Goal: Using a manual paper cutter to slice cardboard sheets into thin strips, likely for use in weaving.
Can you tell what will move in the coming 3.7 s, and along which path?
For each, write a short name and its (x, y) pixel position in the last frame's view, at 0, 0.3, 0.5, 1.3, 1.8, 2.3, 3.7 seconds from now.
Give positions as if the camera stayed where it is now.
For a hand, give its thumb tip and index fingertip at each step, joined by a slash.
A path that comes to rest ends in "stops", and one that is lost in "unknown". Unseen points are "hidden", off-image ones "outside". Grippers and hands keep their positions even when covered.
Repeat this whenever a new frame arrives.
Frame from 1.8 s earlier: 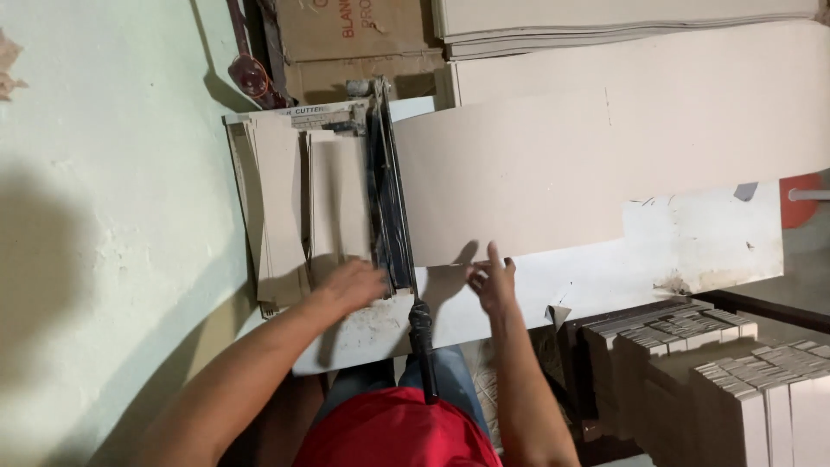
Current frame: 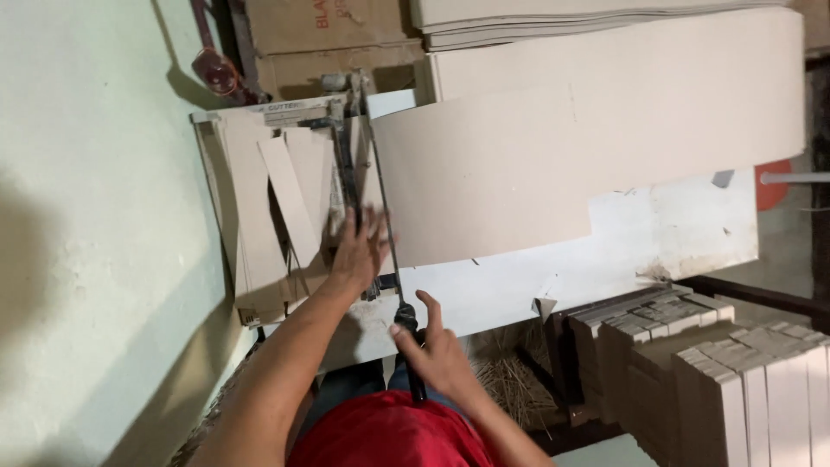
large cardboard sheet: (482, 175) (481, 178) (485, 197) (464, 186) (466, 180) (474, 185) (462, 177)
cut cardboard strip: hidden (319, 207) (308, 219) (309, 184) (309, 184) hidden hidden
cut cardboard strip: hidden hidden hidden hidden hidden (317, 217) (309, 202)
left hand: (376, 250)/(386, 230) (362, 297)/(355, 302) (324, 283)/(323, 281) (371, 249)/(360, 205) (374, 250)/(369, 193) (357, 290)/(356, 286) (375, 247)/(369, 189)
right hand: (390, 329)/(411, 298) (477, 250)/(486, 264) (484, 263)/(484, 274) (419, 283)/(422, 283) (390, 334)/(408, 296) (432, 286)/(433, 285) (442, 253)/(431, 268)

